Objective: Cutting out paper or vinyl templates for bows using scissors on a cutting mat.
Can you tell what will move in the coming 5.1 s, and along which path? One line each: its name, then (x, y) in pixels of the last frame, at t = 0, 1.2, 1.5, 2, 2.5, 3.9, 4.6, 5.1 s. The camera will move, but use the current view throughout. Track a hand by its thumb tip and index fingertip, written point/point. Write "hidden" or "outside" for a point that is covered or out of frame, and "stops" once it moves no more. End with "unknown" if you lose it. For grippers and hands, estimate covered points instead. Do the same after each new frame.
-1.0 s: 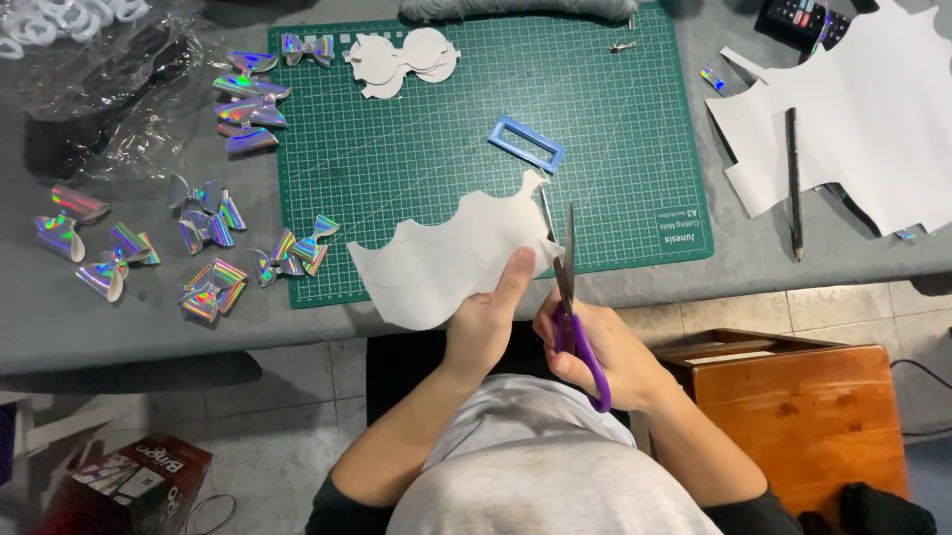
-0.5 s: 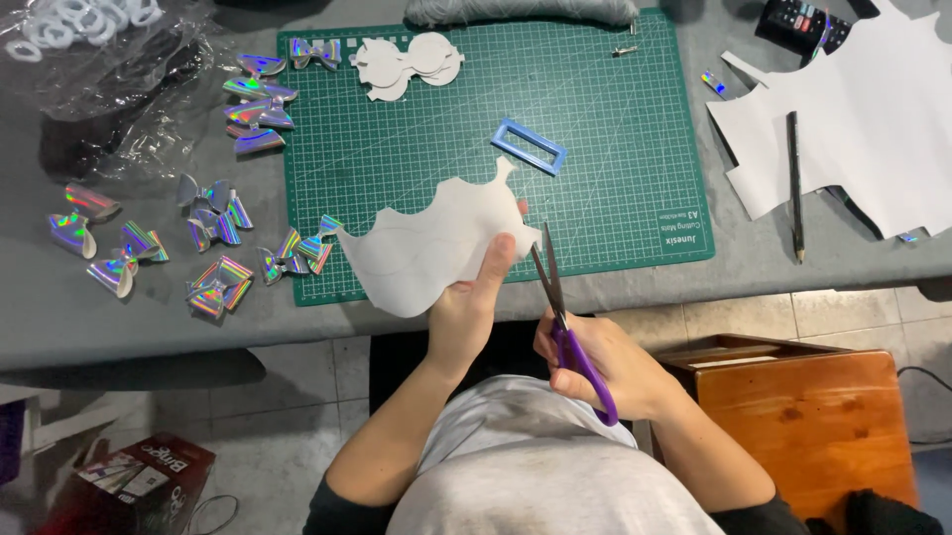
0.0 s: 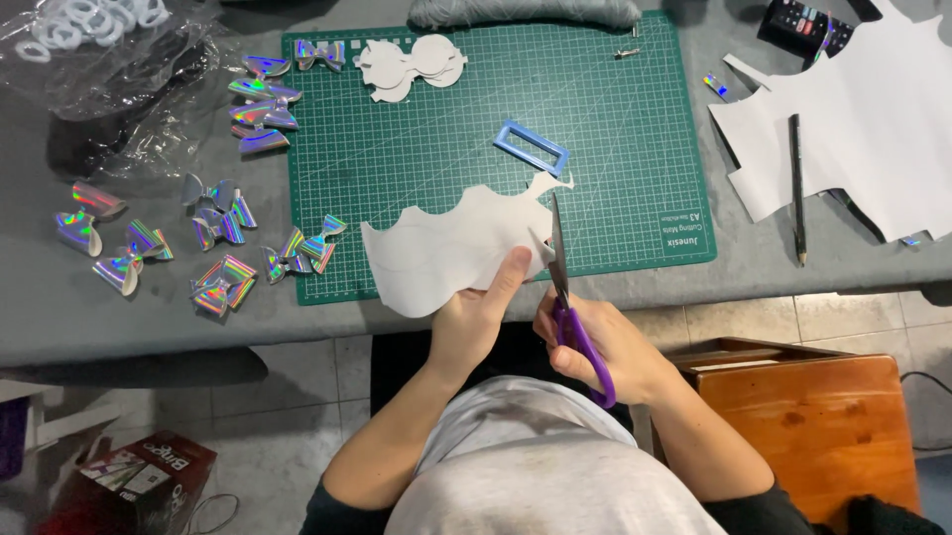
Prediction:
purple-handled scissors: (564, 305) (576, 317) (635, 255) (631, 238) (645, 228) (554, 315) stops
white vinyl piece with scalloped edge: (455, 247) (447, 218) (414, 210) (491, 215) (551, 220) (534, 214) (540, 215) (544, 204)
left hand: (520, 257)/(519, 236) (506, 229)/(507, 221) (480, 230)/(483, 227) (525, 266)/(528, 261) (529, 261)/(536, 254) (520, 267)/(524, 263) (525, 270)/(529, 266) (528, 253)/(509, 205)
right hand: (555, 363)/(556, 339) (578, 358)/(584, 353) (600, 282)/(599, 232) (570, 275)/(603, 269) (568, 244)/(613, 247) (543, 375)/(555, 344) (544, 378)/(561, 350) (540, 370)/(561, 348)

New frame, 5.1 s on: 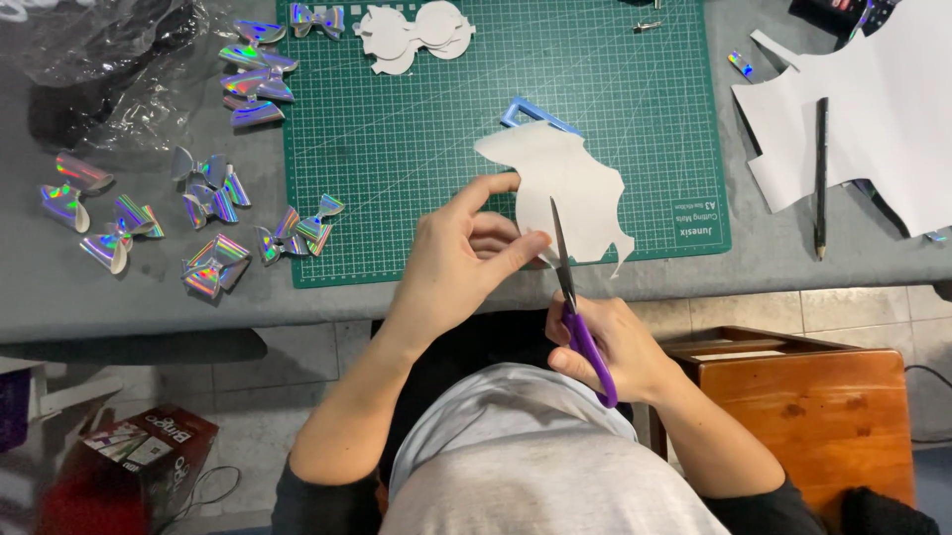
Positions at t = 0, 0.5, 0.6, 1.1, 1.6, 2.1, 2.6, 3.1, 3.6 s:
white vinyl piece with scalloped edge: (562, 189) (537, 177) (537, 176) (535, 177) (534, 180) (534, 171) (535, 177) stops
left hand: (542, 241)/(524, 188) (544, 253)/(513, 201) (544, 255)/(515, 204) (543, 257)/(514, 206) (543, 258)/(514, 202) (545, 254)/(516, 209) (544, 258)/(517, 207) (543, 259)/(516, 207) (547, 264)/(517, 181)
right hand: (549, 364)/(570, 339) (553, 366)/(547, 340) (551, 367)/(543, 340) (552, 368)/(552, 347) (546, 371)/(562, 353) (559, 370)/(558, 344) (557, 374)/(575, 352) (553, 376)/(578, 357) (560, 371)/(577, 348)

